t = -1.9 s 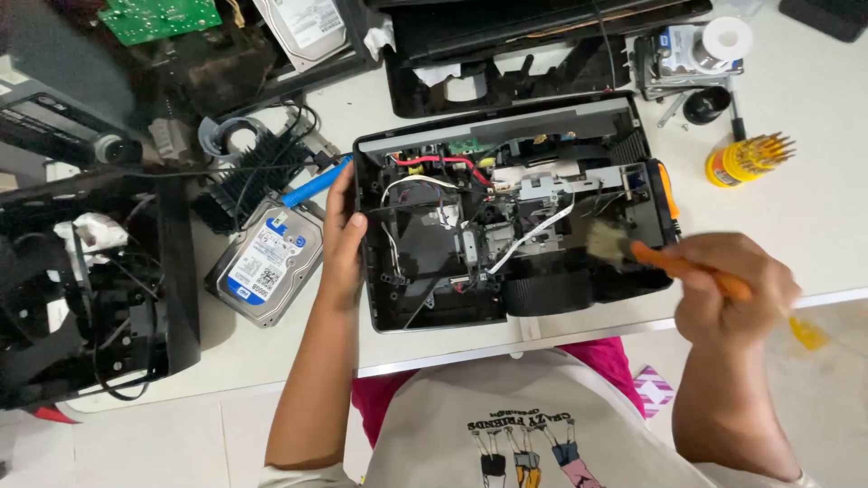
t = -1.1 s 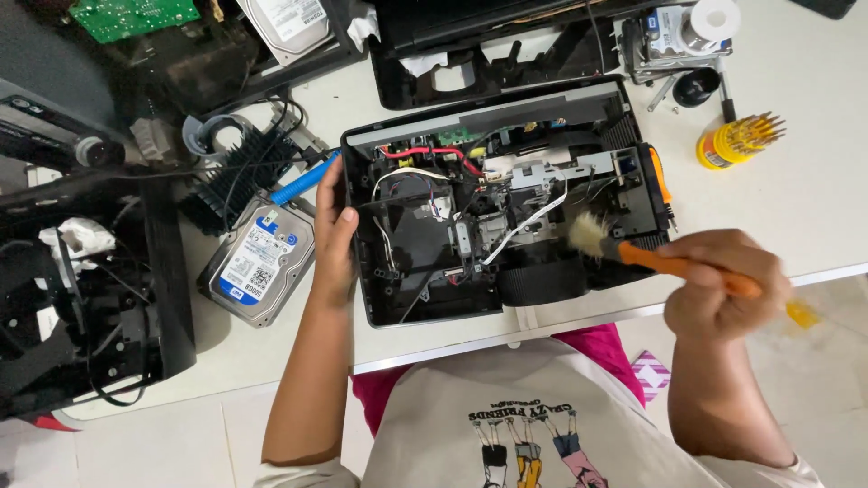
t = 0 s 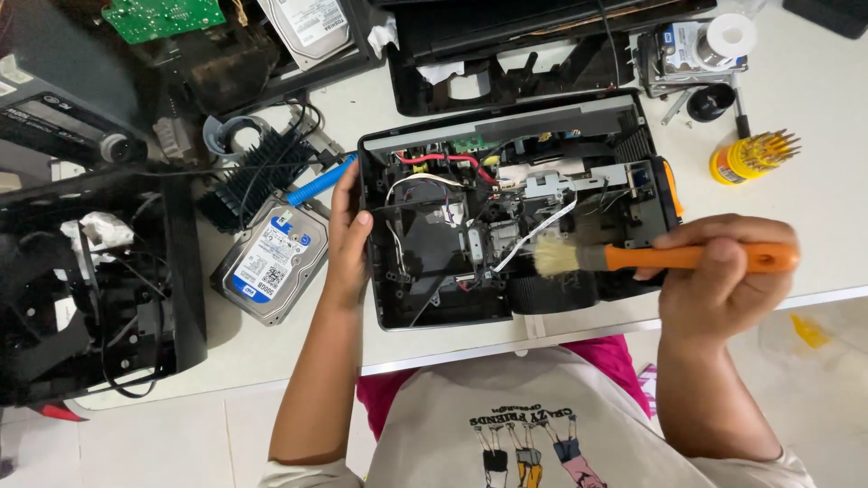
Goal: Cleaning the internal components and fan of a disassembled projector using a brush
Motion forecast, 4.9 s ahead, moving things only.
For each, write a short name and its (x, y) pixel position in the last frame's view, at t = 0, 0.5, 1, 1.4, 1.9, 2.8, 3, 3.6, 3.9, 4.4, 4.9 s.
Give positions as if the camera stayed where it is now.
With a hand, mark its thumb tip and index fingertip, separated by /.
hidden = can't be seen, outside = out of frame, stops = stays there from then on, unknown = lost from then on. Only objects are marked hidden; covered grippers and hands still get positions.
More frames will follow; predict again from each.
orange-handled brush: (660, 258) (650, 251) (562, 233) (547, 229) (566, 224) (630, 249) (607, 252) (593, 265) (595, 272) (570, 280) (581, 279)
right hand: (733, 231)/(711, 233) (664, 230)/(669, 236) (545, 229)/(565, 231) (539, 225)/(555, 230) (557, 227)/(571, 228) (612, 256)/(623, 237) (579, 246)/(577, 238) (561, 272)/(561, 231) (563, 268)/(564, 231) (550, 262)/(546, 236) (552, 265)/(541, 239)

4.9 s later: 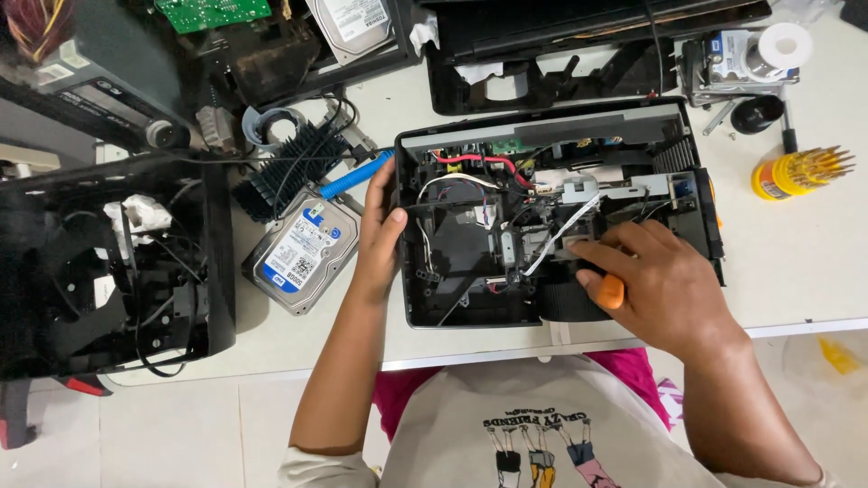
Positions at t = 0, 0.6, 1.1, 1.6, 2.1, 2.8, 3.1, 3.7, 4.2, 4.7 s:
orange-handled brush: (610, 289) (653, 284) (624, 286) (610, 285) (655, 280) (624, 279) (689, 279) (765, 268) (646, 187) (686, 195)
right hand: (581, 273)/(571, 246) (620, 266)/(603, 237) (598, 269)/(573, 244) (597, 268)/(569, 244) (622, 260)/(596, 231) (606, 268)/(575, 243) (637, 289)/(649, 268) (714, 233)/(722, 226) (623, 196)/(597, 226) (638, 206)/(609, 220)

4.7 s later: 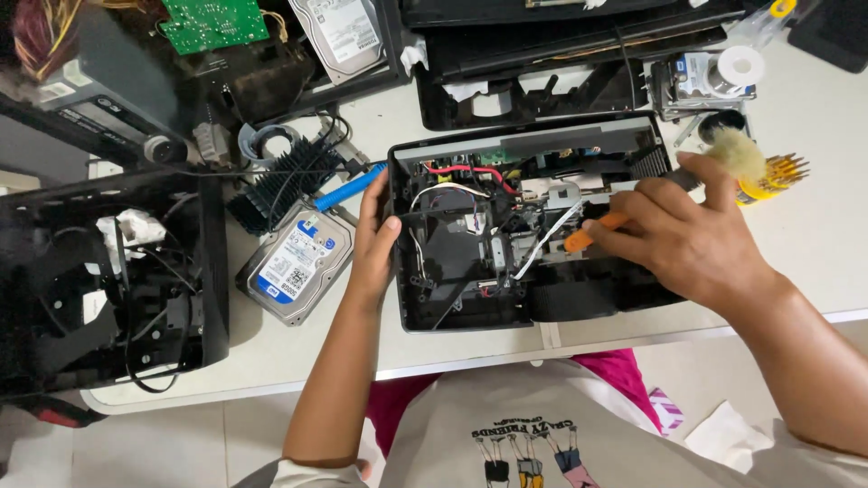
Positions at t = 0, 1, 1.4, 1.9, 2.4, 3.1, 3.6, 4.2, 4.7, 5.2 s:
orange-handled brush: (662, 197) (693, 250) (571, 278) (545, 251) (560, 248) (541, 255) (551, 246) (540, 260) (533, 263) (552, 265)
right hand: (618, 208)/(593, 222) (690, 239)/(740, 239) (543, 283)/(562, 285) (521, 242)/(548, 242) (531, 242)/(563, 241) (520, 264)/(533, 258) (538, 265)/(539, 193) (522, 276)/(526, 249) (523, 270)/(526, 253) (527, 261)/(546, 259)

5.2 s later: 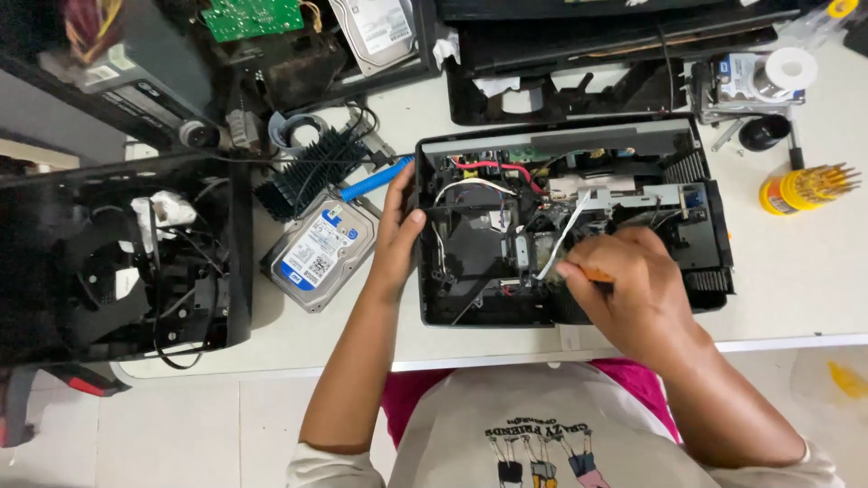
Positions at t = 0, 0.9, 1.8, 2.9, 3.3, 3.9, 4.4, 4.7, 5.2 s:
orange-handled brush: (580, 268) (783, 224) (660, 167) (711, 178) (726, 183) (553, 174) (668, 209) (629, 218) (674, 198)
right hand: (554, 263)/(574, 262) (798, 216)/outside (660, 179)/(668, 152) (732, 182)/(738, 171) (748, 211)/(763, 205) (555, 202)/(560, 206) (675, 261)/(665, 273) (649, 260)/(632, 265) (704, 233)/(684, 239)

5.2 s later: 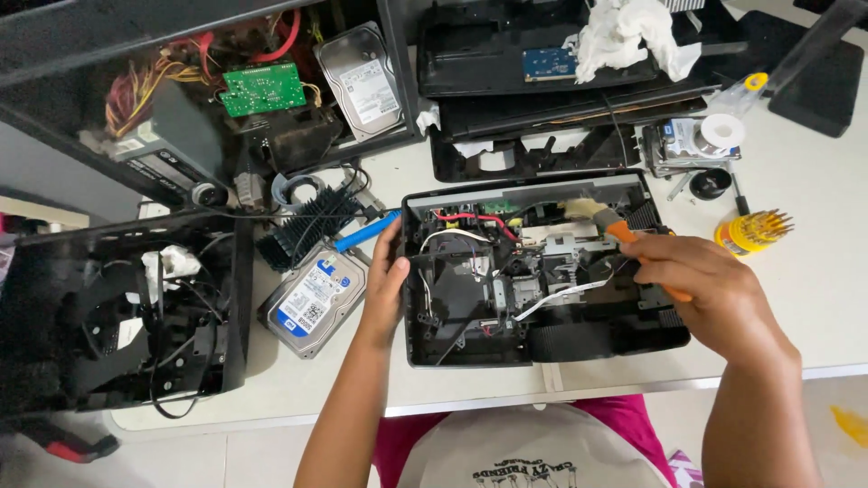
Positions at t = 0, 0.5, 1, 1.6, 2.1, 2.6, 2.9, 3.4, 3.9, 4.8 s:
orange-handled brush: (629, 243) (636, 232) (622, 244) (605, 233) (637, 226) (571, 224) (630, 207) (615, 216) (657, 201) (636, 230)
right hand: (659, 273)/(641, 279) (662, 262)/(634, 269) (640, 274)/(620, 274) (629, 251)/(614, 247) (645, 232)/(639, 217) (573, 232)/(567, 220) (647, 207)/(630, 210) (616, 216)/(621, 211) (635, 197)/(656, 194) (630, 237)/(637, 236)

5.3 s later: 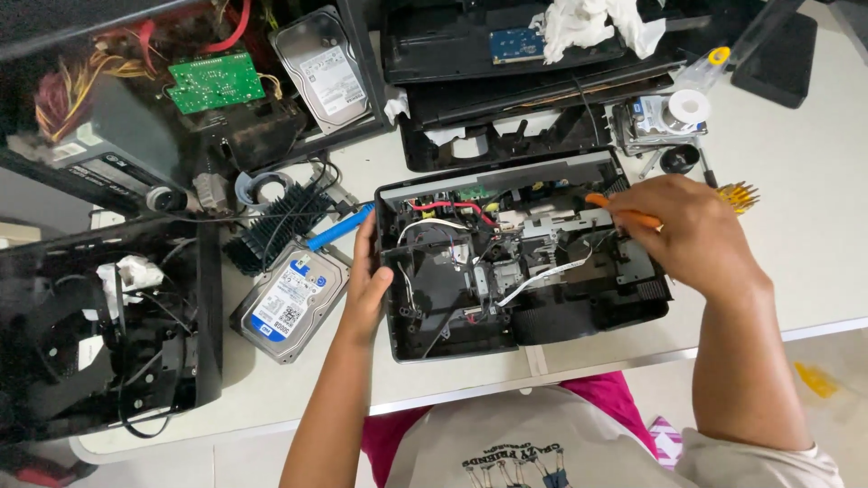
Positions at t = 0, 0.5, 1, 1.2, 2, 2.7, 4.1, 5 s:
orange-handled brush: (610, 207) (610, 205) (616, 205) (597, 210) (644, 227) (689, 247) (624, 234) (528, 217)
right hand: (622, 218)/(613, 204) (618, 219)/(609, 211) (618, 215)/(615, 201) (602, 222)/(605, 213) (648, 242)/(662, 233) (737, 246)/(737, 258) (622, 244)/(628, 231) (538, 261)/(547, 263)

